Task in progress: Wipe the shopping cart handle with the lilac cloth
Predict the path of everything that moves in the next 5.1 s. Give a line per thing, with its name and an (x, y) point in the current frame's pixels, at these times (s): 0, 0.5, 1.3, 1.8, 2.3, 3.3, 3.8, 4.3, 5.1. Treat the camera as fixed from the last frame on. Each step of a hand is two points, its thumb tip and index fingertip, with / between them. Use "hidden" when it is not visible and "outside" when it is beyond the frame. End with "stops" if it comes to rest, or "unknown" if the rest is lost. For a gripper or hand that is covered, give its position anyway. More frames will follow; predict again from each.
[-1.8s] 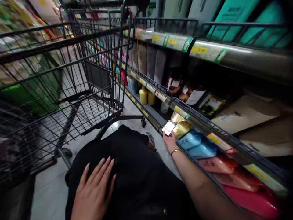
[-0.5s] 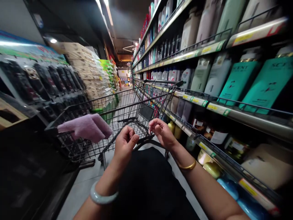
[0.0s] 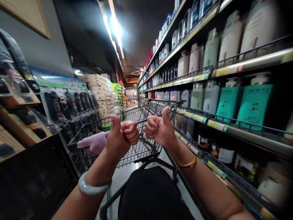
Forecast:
lilac cloth: (95, 142) (95, 142) (95, 142) (104, 154) (115, 143) (121, 135) (135, 132) (142, 136) (147, 137)
black wire shopping cart: (133, 136) (133, 136) (133, 136) (125, 134) (129, 134) (125, 129) (127, 127) (133, 126) (133, 126)
left hand: (112, 113)/(124, 134) (111, 104)/(126, 126) (97, 128)/(109, 142) (93, 133)/(91, 141) (95, 138)/(94, 144) (110, 132)/(104, 141) (129, 129)/(127, 132) (141, 126)/(136, 127) (146, 127)/(139, 132)
right hand: (168, 105)/(157, 127) (160, 100)/(153, 123) (127, 120)/(126, 137) (96, 143)/(98, 140) (111, 138)/(108, 135) (120, 129)/(118, 126) (137, 131)/(136, 127) (147, 128)/(146, 127) (153, 127)/(151, 127)

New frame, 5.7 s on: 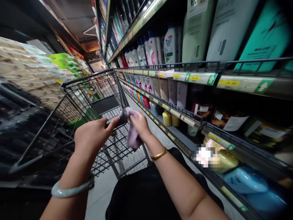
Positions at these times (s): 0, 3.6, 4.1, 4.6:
lilac cloth: hidden (141, 123) (148, 118) (141, 111)
black wire shopping cart: (98, 121) (102, 116) (106, 112) (105, 113)
left hand: (118, 118)/(106, 130) (116, 118)/(106, 133) (121, 108)/(121, 116) (99, 121)/(91, 136)

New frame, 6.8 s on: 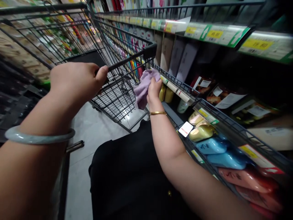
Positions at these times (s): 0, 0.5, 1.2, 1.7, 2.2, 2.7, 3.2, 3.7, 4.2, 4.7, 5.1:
lilac cloth: (144, 87) (133, 76) (103, 73) (99, 63) (79, 56) (96, 64) (115, 68) (100, 92) (108, 103) (132, 84) (136, 85)
black wire shopping cart: (94, 61) (96, 58) (86, 53) (85, 50) (83, 48) (82, 47) (85, 51) (88, 53) (86, 53) (86, 55) (81, 56)
left hand: (108, 67)/(96, 78) (107, 67)/(97, 78) (103, 71)/(96, 85) (92, 73)/(89, 85) (94, 77)/(91, 93) (93, 77)/(89, 93) (91, 76)/(88, 93) (80, 71)/(77, 86) (76, 69)/(77, 86) (80, 72)/(79, 89) (83, 74)/(84, 92)
right hand: (153, 75)/(153, 75) (132, 74)/(141, 69) (110, 73)/(110, 66) (111, 66)/(99, 57) (98, 59)/(80, 43) (114, 59)/(101, 48) (126, 67)/(120, 57) (106, 80)/(99, 71) (99, 83)/(99, 81) (145, 70)/(145, 69) (148, 76)/(145, 72)

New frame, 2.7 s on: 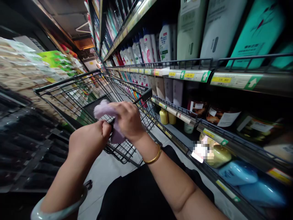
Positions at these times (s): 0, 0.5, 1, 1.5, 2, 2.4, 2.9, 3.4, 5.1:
lilac cloth: (108, 115) (121, 113) (111, 132) (117, 140) (136, 118) (140, 118) (142, 119) (142, 115) (151, 108)
left hand: (106, 124)/(103, 136) (105, 122)/(102, 135) (97, 119)/(94, 130) (95, 119)/(94, 129) (97, 121)/(95, 131) (99, 123)/(99, 135) (107, 114)/(108, 123) (110, 112)/(109, 121) (122, 112)/(116, 123)
right hand: (121, 108)/(111, 104) (130, 110)/(124, 104) (115, 121)/(110, 116) (110, 125)/(110, 123) (145, 106)/(145, 103) (148, 109)/(146, 107) (140, 123)/(145, 107) (142, 111)/(144, 110) (150, 108)/(152, 106)

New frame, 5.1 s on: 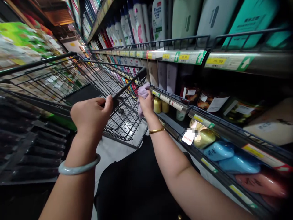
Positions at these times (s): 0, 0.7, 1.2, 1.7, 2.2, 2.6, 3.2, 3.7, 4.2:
lilac cloth: (143, 96) (144, 104) (131, 97) (123, 101) (120, 108) (113, 105) (124, 104) (118, 101) (109, 104)
black wire shopping cart: (87, 93) (79, 94) (88, 96) (90, 96) (80, 94) (76, 95) (76, 97) (71, 98) hidden
left hand: (110, 97)/(105, 110) (110, 91)/(109, 100) (113, 87)/(107, 94) (112, 87)/(107, 93) (107, 92)/(106, 101) (102, 96)/(103, 108) (93, 101)/(94, 117) (86, 107)/(87, 124) unknown
right hand: (142, 96)/(145, 93) (140, 101)/(143, 100) (126, 101)/(131, 98) (121, 103)/(125, 99) (120, 106)/(122, 102) (113, 106)/(117, 101) (124, 100)/(124, 95) (116, 103)/(116, 98) (112, 106)/(111, 100)

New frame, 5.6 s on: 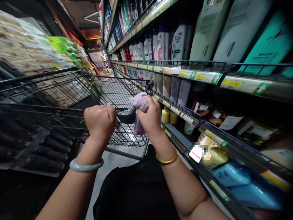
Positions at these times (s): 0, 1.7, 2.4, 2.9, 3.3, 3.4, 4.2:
lilac cloth: (139, 108) (149, 108) (150, 107) (151, 106) (134, 110) (149, 103) (146, 105)
black wire shopping cart: (87, 107) (82, 111) (76, 115) (77, 117) (78, 122) (77, 124) (70, 130)
left hand: (109, 106)/(110, 119) (139, 93)/(130, 99) (104, 98)/(94, 108) (104, 102)/(88, 114) (109, 105)/(93, 115) (111, 106)/(98, 115) (110, 108)/(97, 119)
right hand: (139, 106)/(138, 102) (149, 104)/(151, 100) (151, 105)/(156, 101) (149, 105)/(152, 101) (134, 111)/(135, 105) (148, 104)/(149, 99) (144, 108)/(145, 101)

